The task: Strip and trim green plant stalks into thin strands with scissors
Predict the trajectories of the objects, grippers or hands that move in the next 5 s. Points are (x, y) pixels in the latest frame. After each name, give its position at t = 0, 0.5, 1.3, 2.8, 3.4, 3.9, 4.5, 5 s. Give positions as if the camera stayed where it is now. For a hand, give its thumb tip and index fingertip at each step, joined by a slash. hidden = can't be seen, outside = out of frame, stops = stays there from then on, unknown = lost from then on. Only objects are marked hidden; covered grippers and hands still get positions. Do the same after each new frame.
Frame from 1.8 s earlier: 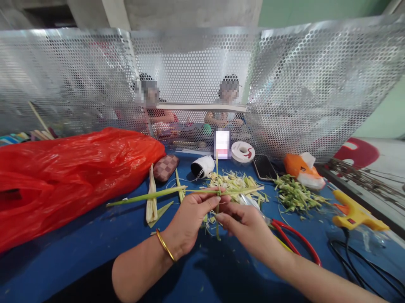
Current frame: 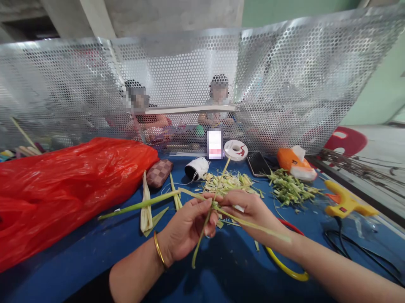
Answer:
woven green leaf strip: (214, 206) (216, 208) (213, 204) (220, 229) (204, 209) (209, 217) stops
left hand: (216, 201)/(219, 203) (221, 206)/(225, 209) (216, 201)/(221, 205) (230, 233)/(229, 244) (209, 200)/(212, 202) (220, 207)/(221, 214) (220, 208)/(220, 214) (218, 208)/(218, 215)
right hand: (219, 207)/(224, 220) (222, 204)/(225, 217) (226, 194)/(222, 193) (218, 225)/(216, 232) (214, 245)/(211, 241) (217, 239)/(209, 243) (221, 207)/(222, 212) (225, 218)/(218, 217)

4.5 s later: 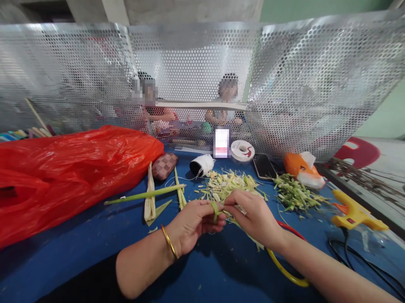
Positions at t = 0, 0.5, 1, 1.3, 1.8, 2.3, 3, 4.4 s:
woven green leaf strip: (215, 209) (214, 209) (216, 207) (217, 208) (217, 205) (219, 206) (217, 204) (215, 198)
left hand: (225, 204)/(224, 211) (223, 205)/(223, 211) (224, 203)/(228, 205) (226, 203)/(228, 203) (224, 202)/(228, 201) (218, 205)/(226, 201) (230, 212)/(231, 213) (219, 202)/(212, 199)
right hand: (226, 204)/(226, 209) (230, 214)/(223, 213) (227, 206)/(222, 208) (226, 204)/(223, 207) (226, 205)/(224, 210) (225, 204)/(227, 217) (223, 202)/(236, 215) (230, 203)/(226, 210)

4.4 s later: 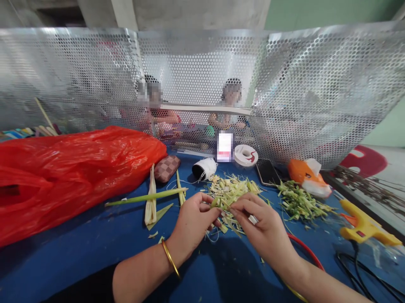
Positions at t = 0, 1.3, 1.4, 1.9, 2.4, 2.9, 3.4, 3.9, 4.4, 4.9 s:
woven green leaf strip: (218, 204) (229, 228) (233, 236) (239, 238) (244, 253) (224, 215) (217, 202) stops
left hand: (222, 209)/(215, 205) (224, 232)/(227, 242) (226, 243)/(229, 254) (245, 249)/(246, 257) (256, 273)/(252, 278) (226, 204)/(224, 212) (226, 204)/(223, 205) (230, 208)/(228, 208) (225, 199)/(223, 199) (224, 201)/(227, 203)
right hand: (235, 209)/(231, 217) (231, 214)/(234, 226) (231, 212)/(235, 222) (233, 205)/(235, 214) (222, 219)/(226, 231) (227, 219)/(241, 235) (231, 212)/(242, 233) (212, 232)/(211, 242) (211, 268)/(217, 285) (209, 270)/(220, 282)

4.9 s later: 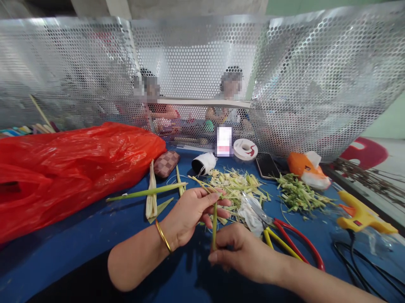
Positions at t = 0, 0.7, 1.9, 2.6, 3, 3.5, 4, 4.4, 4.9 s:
woven green leaf strip: (215, 199) (217, 201) (225, 219) (237, 230) (239, 231) (222, 198) (214, 195) (222, 194) (219, 188)
left hand: (222, 194)/(225, 196) (229, 205)/(226, 198) (239, 235)/(235, 244) (251, 238)/(246, 261) (249, 241)/(248, 256) (226, 194)/(229, 204) (220, 193)/(222, 200) (224, 194)/(227, 204) (225, 190)/(228, 203)
right hand: (208, 259)/(219, 270) (228, 210)/(235, 224) (226, 210)/(225, 211) (234, 203)/(239, 214) (235, 203)/(240, 214) (236, 195)/(239, 199) (229, 214)/(236, 231) (226, 185)/(226, 195) (212, 171)/(217, 180)

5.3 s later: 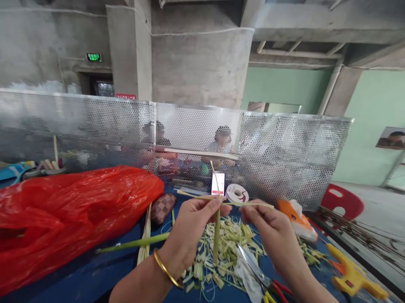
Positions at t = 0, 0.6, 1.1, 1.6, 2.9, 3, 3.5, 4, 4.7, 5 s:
woven green leaf strip: (220, 200) (221, 208) (217, 205) (223, 210) (229, 226) (233, 231) (234, 231) (225, 217) (233, 227) (224, 214)
left hand: (224, 200)/(228, 200) (229, 212)/(229, 205) (221, 207)/(220, 200) (226, 208)/(225, 209) (232, 244)/(234, 254) (236, 245)/(236, 257) (240, 235)/(238, 248) (228, 214)/(228, 215) (238, 229)/(236, 233) (225, 207)/(230, 214)
right hand: (243, 206)/(242, 219) (220, 229)/(227, 248) (222, 220)/(221, 229) (228, 237)/(213, 232) (227, 221)/(228, 230) (230, 217)/(233, 226) (235, 212)/(230, 212) (228, 224)/(234, 239) (232, 209)/(235, 219) (251, 204)/(264, 178)

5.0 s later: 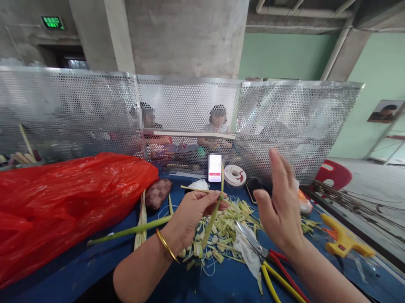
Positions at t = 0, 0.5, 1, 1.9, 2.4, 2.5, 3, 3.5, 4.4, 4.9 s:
woven green leaf strip: (221, 197) (215, 190) (220, 194) (221, 196) (222, 197) (223, 197) (226, 200) (222, 201) (210, 194) (212, 194)
left hand: (222, 190)/(227, 197) (220, 192)/(218, 184) (225, 198)/(222, 190) (224, 197)/(222, 195) (223, 197)/(224, 196) (224, 198)/(224, 198) (231, 204)/(230, 206) (226, 199)/(220, 201) (202, 185)/(212, 191) (214, 194)/(214, 192)
right hand: (253, 185)/(267, 155) (228, 210)/(227, 214) (217, 214)/(227, 232) (223, 204)/(231, 220) (230, 189)/(229, 194) (231, 190)/(231, 198) (229, 192)/(230, 199) (223, 202)/(222, 207) (242, 177)/(231, 183) (219, 201)/(227, 217)

